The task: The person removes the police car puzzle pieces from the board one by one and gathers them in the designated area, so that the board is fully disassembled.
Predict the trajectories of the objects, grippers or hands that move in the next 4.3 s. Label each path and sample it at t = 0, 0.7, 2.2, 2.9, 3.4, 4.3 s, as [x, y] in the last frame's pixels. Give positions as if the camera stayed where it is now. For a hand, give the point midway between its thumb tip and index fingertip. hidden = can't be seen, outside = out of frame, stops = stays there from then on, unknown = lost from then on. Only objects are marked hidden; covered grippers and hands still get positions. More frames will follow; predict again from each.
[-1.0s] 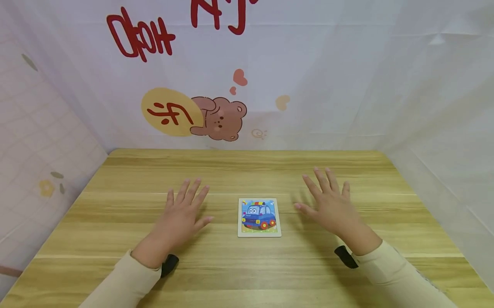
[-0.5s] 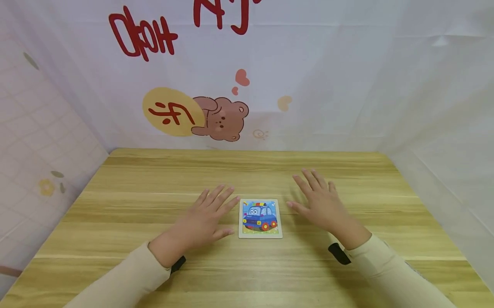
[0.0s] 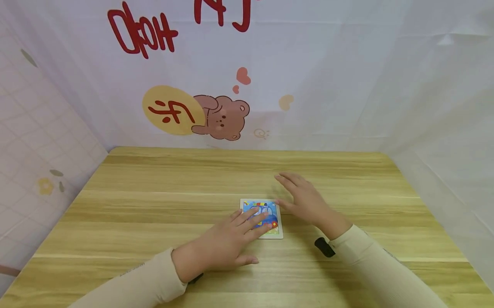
left hand: [265, 246] [274, 277] [271, 282] unknown
right hand: [275, 190] [257, 196] [249, 206] [248, 205] [247, 205] [254, 199]

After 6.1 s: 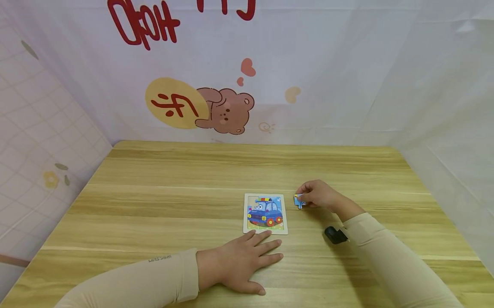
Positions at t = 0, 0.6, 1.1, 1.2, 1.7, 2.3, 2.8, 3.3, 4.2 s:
right hand: [298, 199] [298, 201] [298, 202] [298, 201] [297, 202] [291, 196] [279, 197] [266, 199] [259, 203]

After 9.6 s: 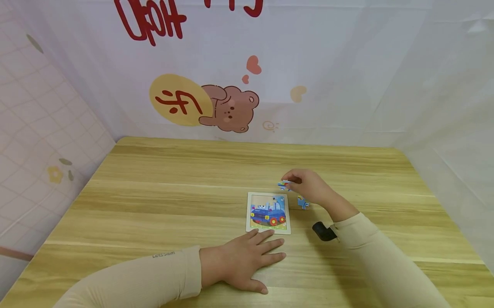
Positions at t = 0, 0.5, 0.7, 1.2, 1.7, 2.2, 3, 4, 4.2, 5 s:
puzzle piece with police siren lights: [285, 185] [303, 187] [308, 191] [319, 196] [323, 202] [324, 202] [324, 202] hidden hidden [325, 203]
right hand: [285, 184] [303, 188] [309, 191] [319, 196] [323, 201] [323, 202] [323, 203] [301, 193] [294, 196] [278, 204]

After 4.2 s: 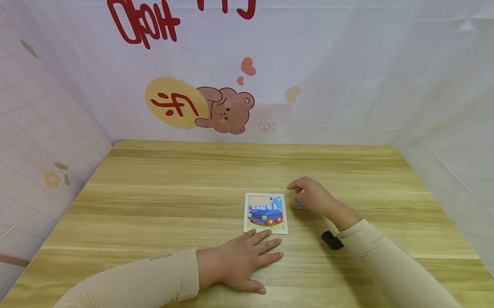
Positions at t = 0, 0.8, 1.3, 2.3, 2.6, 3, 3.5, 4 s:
light blue sky corner puzzle piece: [276, 201] [276, 201] [276, 201] [275, 199] [272, 200] [275, 196] [289, 189] [310, 187]
right hand: [291, 195] [275, 204] [275, 204] [273, 204] [273, 203] [275, 197] [289, 189] [310, 187]

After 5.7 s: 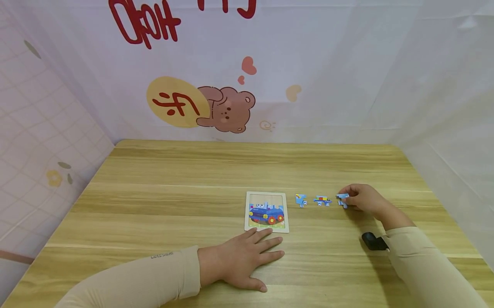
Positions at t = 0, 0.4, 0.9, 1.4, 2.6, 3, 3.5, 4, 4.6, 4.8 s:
right hand: [342, 200] [344, 200] [344, 201] [345, 201] [322, 190] [300, 188] [274, 195] [258, 205] [253, 209] [251, 210]

